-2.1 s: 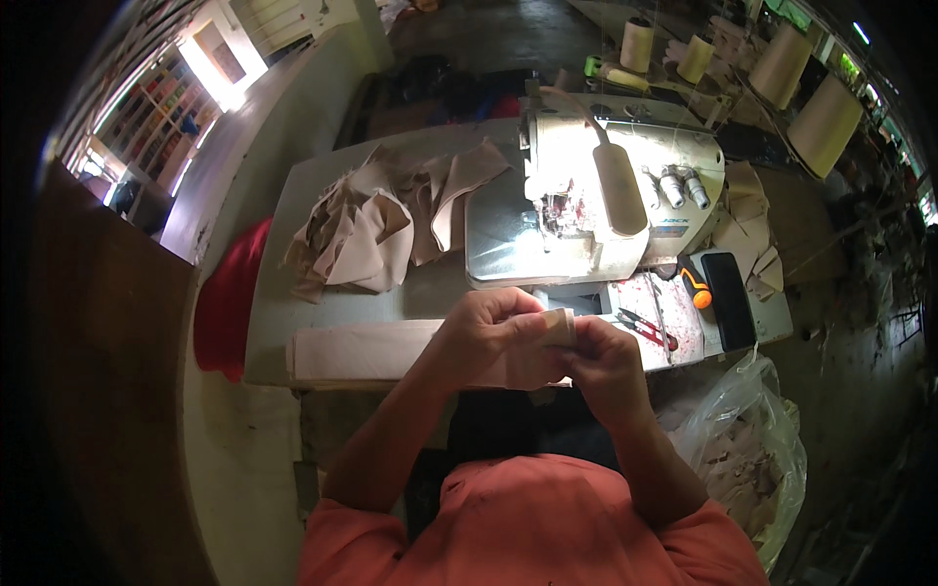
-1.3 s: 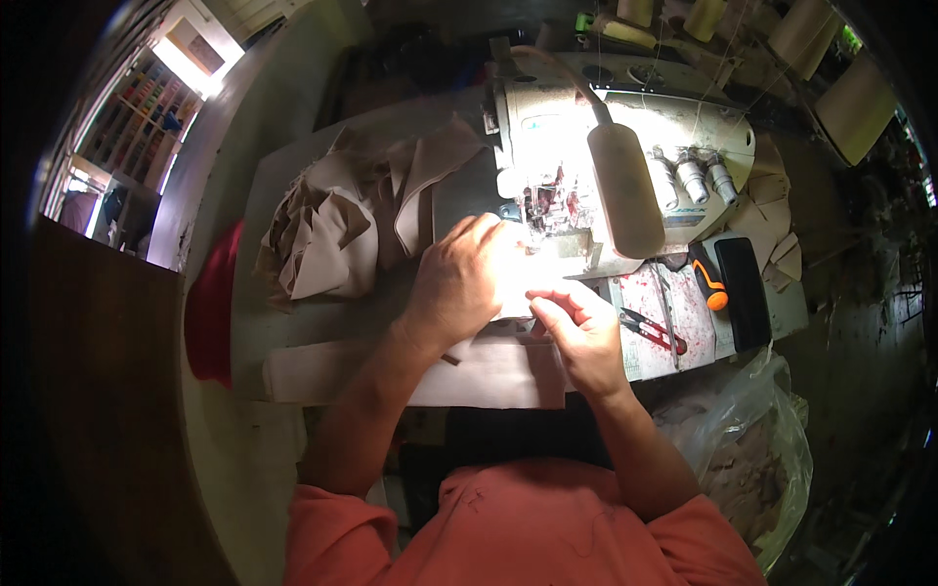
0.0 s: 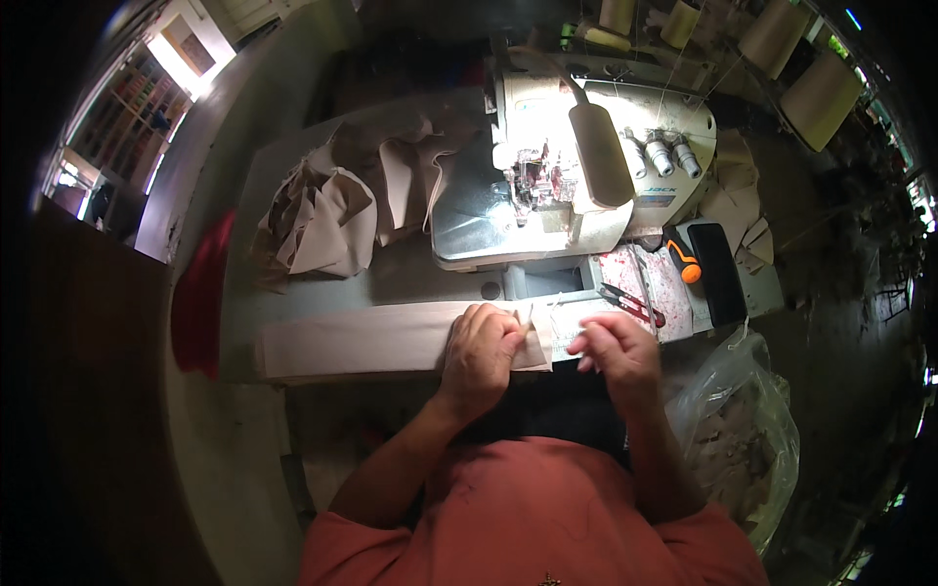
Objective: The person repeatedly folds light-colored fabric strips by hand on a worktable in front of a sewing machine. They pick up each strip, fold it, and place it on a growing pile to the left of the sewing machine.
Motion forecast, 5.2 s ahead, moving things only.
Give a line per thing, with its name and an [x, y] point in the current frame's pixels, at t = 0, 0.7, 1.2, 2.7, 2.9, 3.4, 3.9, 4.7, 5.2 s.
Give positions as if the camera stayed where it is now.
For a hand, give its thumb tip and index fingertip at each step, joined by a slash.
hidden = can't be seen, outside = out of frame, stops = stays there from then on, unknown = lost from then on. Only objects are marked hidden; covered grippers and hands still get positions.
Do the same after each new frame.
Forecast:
beige fabric strip: [407, 337] [390, 338] [484, 345] [437, 177] [428, 137] [410, 164] stops
beige fabric strip: hidden hidden [423, 337] [423, 337] [423, 337] [394, 338] [398, 348] [478, 345] [504, 274]
left hand: [520, 335]/[514, 334] [250, 329]/[248, 288] [508, 330]/[496, 275] [475, 195]/[472, 184] [468, 138]/[468, 127] [520, 330]/[511, 327] [435, 394]/[444, 371] [513, 325]/[503, 280] [504, 252]/[506, 249]
right hand: [584, 330]/[574, 326] [546, 311]/[532, 313] [519, 341]/[511, 326] [579, 282]/[568, 272] [600, 299]/[589, 290] [604, 324]/[595, 314] [525, 324]/[526, 313] [520, 342]/[506, 327] [533, 290]/[531, 291]

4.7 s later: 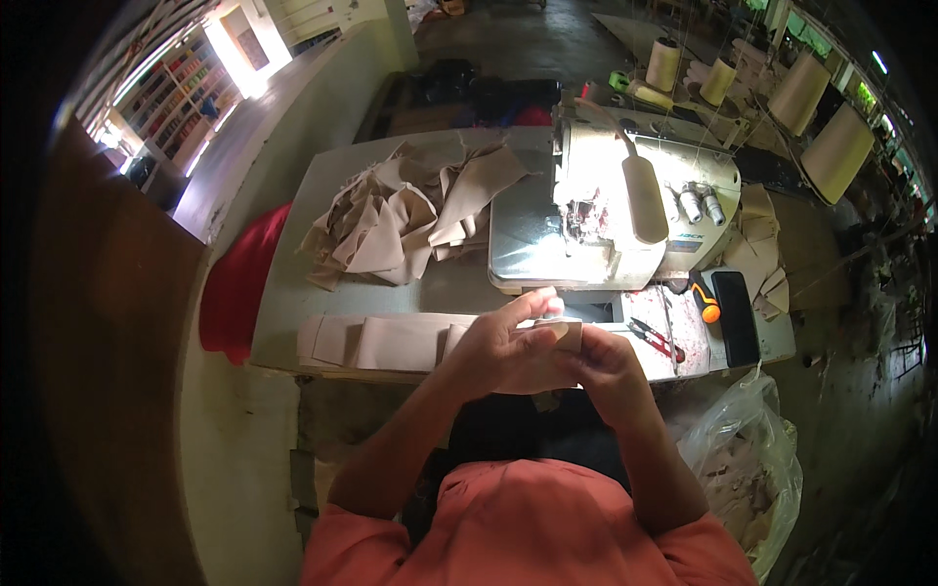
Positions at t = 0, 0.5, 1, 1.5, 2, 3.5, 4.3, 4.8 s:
beige fabric strip: [520, 356] [547, 299] [541, 274] [523, 236] [507, 185] stops
beige fabric strip: [396, 344] [396, 344] [396, 344] [396, 344] [458, 346] [533, 351] [544, 310] [533, 329]
left hand: [555, 340]/[547, 303] [550, 279]/[552, 277] [547, 264]/[548, 243] [522, 243]/[530, 224] [556, 361]/[555, 351] [547, 327]/[541, 324] [559, 285]/[551, 284] [548, 310]/[546, 308]
right hand: [558, 356]/[546, 343] [571, 314]/[569, 316] [567, 297]/[559, 288] [595, 307]/[585, 296] [613, 351]/[609, 345] [556, 359]/[551, 339] [559, 319]/[557, 306] [558, 338]/[560, 313]

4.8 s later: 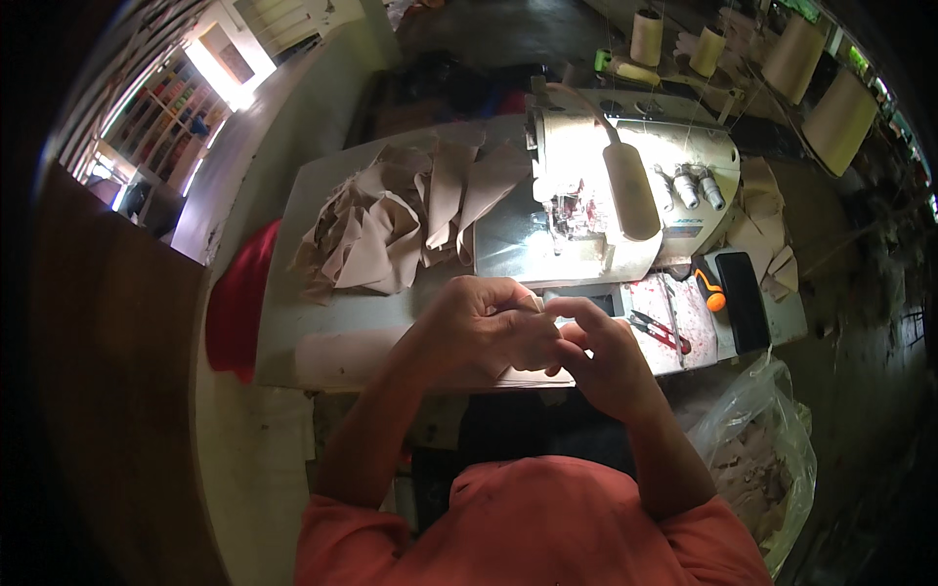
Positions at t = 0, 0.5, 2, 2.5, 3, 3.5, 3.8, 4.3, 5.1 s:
beige fabric strip: [520, 340] [518, 350] [514, 243] [469, 205] stops
beige fabric strip: [374, 360] [374, 360] [374, 360] [374, 360] [416, 360] [405, 358] [440, 371] [509, 387] [537, 287]
left hand: [536, 317]/[534, 315] [513, 324]/[510, 311] [513, 252]/[518, 233] [521, 284]/[520, 273] [539, 350]/[533, 352] [275, 353]/[291, 324] [508, 356]/[494, 303] [540, 340]/[538, 329] [539, 283]/[543, 270]
right hand: [549, 346]/[549, 318] [534, 359]/[540, 319] [578, 306]/[568, 293] [634, 341]/[624, 331] [562, 349]/[561, 357] [598, 330]/[590, 326] [535, 324]/[519, 332] [548, 363]/[543, 355] [557, 319]/[563, 293]

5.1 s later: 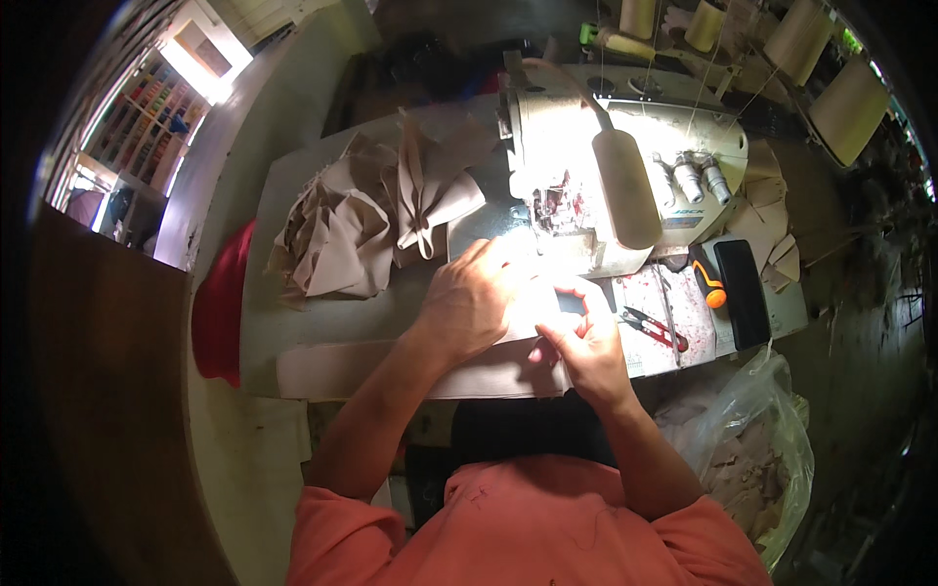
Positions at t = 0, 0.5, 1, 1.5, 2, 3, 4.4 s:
beige fabric strip: [520, 293] [506, 257] [470, 183] stops
beige fabric strip: [381, 369] [381, 369] [381, 369] [414, 361] [408, 362] [412, 365] [524, 292]
left hand: [524, 285]/[528, 270] [506, 281]/[513, 252] [491, 187]/[484, 182] [534, 360]/[527, 358] [523, 360]/[519, 359] [324, 361]/[321, 311] [520, 290]/[528, 272]
right hand: [544, 324]/[550, 293] [542, 294]/[530, 279] [620, 342]/[608, 331] [561, 359]/[563, 364] [559, 352]/[557, 357] [529, 334]/[512, 335] [546, 312]/[539, 321]

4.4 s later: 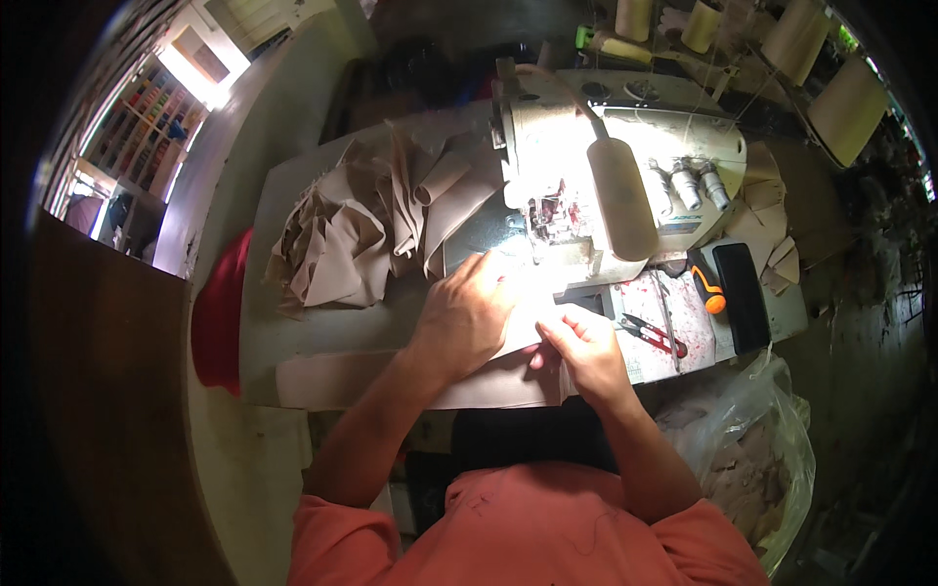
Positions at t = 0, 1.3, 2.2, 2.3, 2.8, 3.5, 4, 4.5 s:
beige fabric strip: [520, 300] [501, 274] [408, 208] stops
beige fabric strip: [374, 381] [374, 381] [374, 381] [403, 391] [377, 411] [449, 401] [502, 408] [512, 303]
left hand: [516, 299]/[524, 281] [519, 286]/[527, 264] [526, 368]/[520, 357] [535, 372]/[525, 367] [535, 439]/[529, 426] [555, 429]/[523, 346] [514, 377]/[505, 372] [518, 297]/[521, 285]
right hand: [543, 321]/[536, 330] [542, 301]/[530, 286] [630, 367]/[617, 355] [622, 369]/[610, 356] [550, 352]/[550, 361] [539, 383]/[524, 376] [530, 407]/[529, 396] [539, 336]/[548, 317]

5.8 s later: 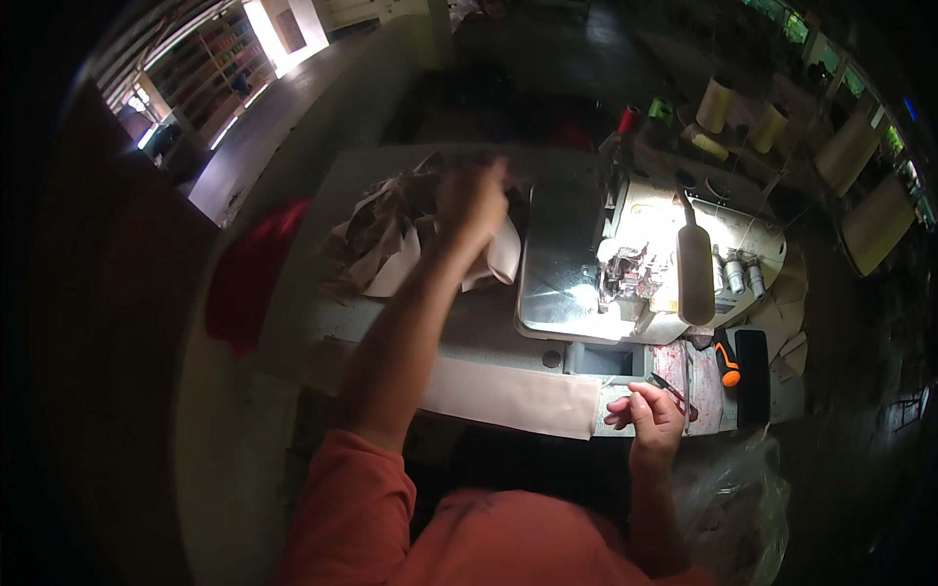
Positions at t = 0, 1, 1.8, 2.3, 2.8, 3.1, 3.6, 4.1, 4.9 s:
beige fabric strip: [476, 220] [415, 238] [415, 238] [415, 238] [415, 238] [415, 238] [415, 238] hidden hidden
beige fabric strip: [462, 390] [484, 391] [536, 420] [570, 376] [578, 344] [574, 321] [560, 291] [457, 223] [457, 223]
beige fabric strip: hidden hidden [407, 380] [407, 380] [407, 380] [407, 380] [407, 380] [407, 380] [442, 379]
left hand: [487, 178]/[497, 161] [533, 446]/[532, 439] [571, 420]/[568, 356] [579, 350]/[571, 346] [572, 342]/[583, 332] [578, 310]/[583, 300] [561, 293]/[573, 273] [434, 158]/[432, 140] [561, 392]/[561, 395]
right hand: [637, 398]/[630, 386] [584, 397]/[580, 395] [576, 424]/[565, 414] [580, 401]/[576, 397] [580, 375]/[597, 369] [585, 356]/[585, 339] [603, 360]/[597, 346] [638, 403]/[631, 393] [577, 409]/[575, 407]

